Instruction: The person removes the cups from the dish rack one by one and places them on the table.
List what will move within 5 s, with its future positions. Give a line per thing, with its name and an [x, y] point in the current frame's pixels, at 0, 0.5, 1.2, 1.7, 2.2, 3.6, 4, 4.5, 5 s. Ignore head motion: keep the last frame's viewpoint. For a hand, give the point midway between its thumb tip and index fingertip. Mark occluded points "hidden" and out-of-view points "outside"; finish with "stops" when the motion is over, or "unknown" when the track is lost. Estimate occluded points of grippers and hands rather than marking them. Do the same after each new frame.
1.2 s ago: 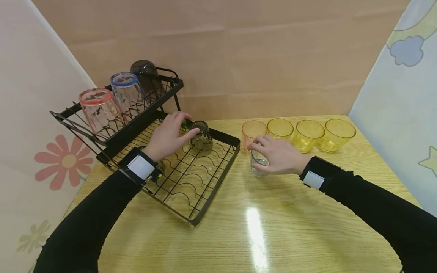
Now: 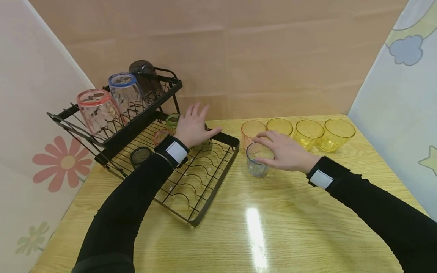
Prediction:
smoky dark cup: [203, 140] [203, 140] [206, 140] [206, 138] [198, 127] [259, 150] [286, 146] [300, 147] [290, 157]
left hand: [217, 116] [217, 127] [213, 130] [210, 130] [204, 117] [242, 141] [224, 150] [212, 152] [200, 158]
right hand: [258, 150] [264, 141] [256, 138] [238, 142] [226, 141] [260, 137] [290, 135] [298, 135] [285, 150]

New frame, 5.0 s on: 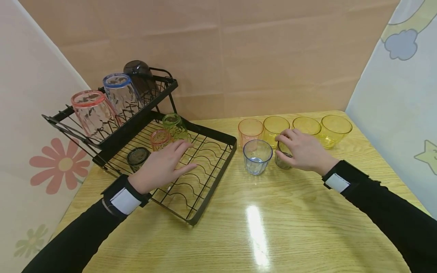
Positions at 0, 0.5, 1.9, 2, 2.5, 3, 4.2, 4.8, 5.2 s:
smoky dark cup: [139, 159] [139, 159] [139, 159] [139, 159] [139, 159] [148, 172] [167, 157] [214, 155] [234, 158]
left hand: [196, 157] [186, 160] [147, 138] [146, 137] [150, 141] [153, 150] [164, 143] [204, 140] [231, 143]
right hand: [281, 147] [278, 148] [251, 155] [247, 158] [228, 171] [211, 174] [197, 160] [214, 152] [229, 149]

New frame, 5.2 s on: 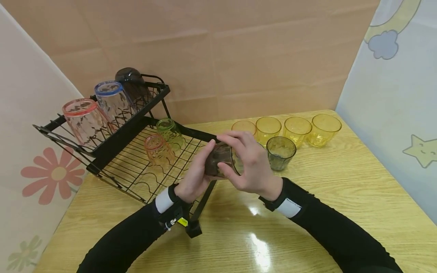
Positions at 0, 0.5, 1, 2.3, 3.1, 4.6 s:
smoky dark cup: [223, 159] [254, 177] [287, 178] [305, 155] [308, 151] [308, 151]
left hand: [224, 145] [202, 154] [175, 150] [160, 131] [159, 128] [165, 138]
right hand: [221, 151] [251, 172] [286, 172] [307, 146] [307, 138] [284, 134]

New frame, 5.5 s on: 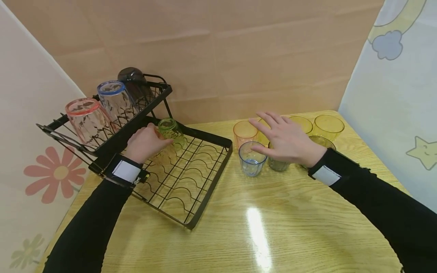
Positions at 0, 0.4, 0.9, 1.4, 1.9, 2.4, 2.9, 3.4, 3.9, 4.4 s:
clear pink cup: [163, 148] [175, 143] [206, 148] [219, 151] [240, 166] [286, 175] [330, 173] [349, 164] [345, 157] [341, 158]
left hand: [166, 137] [182, 136] [206, 134] [218, 138] [229, 158] [217, 167] [197, 162] [189, 157] [179, 155] [171, 147]
right hand: [255, 134] [240, 140] [224, 138] [222, 136] [240, 156] [285, 165] [327, 163] [350, 152] [345, 146] [343, 143]

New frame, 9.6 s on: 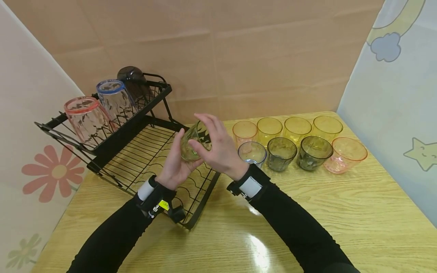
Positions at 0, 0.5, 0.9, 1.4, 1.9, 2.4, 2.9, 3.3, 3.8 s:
clear green cup: [195, 143] [206, 158] [227, 179] [245, 187] [251, 185] [252, 187] stops
left hand: [193, 130] [198, 149] [195, 164] [185, 172] [166, 160] [142, 141] [118, 113] [99, 91] [103, 93]
right hand: [194, 126] [200, 149] [217, 178] [235, 193] [240, 192] [243, 189] [247, 175] [242, 171] [225, 171]

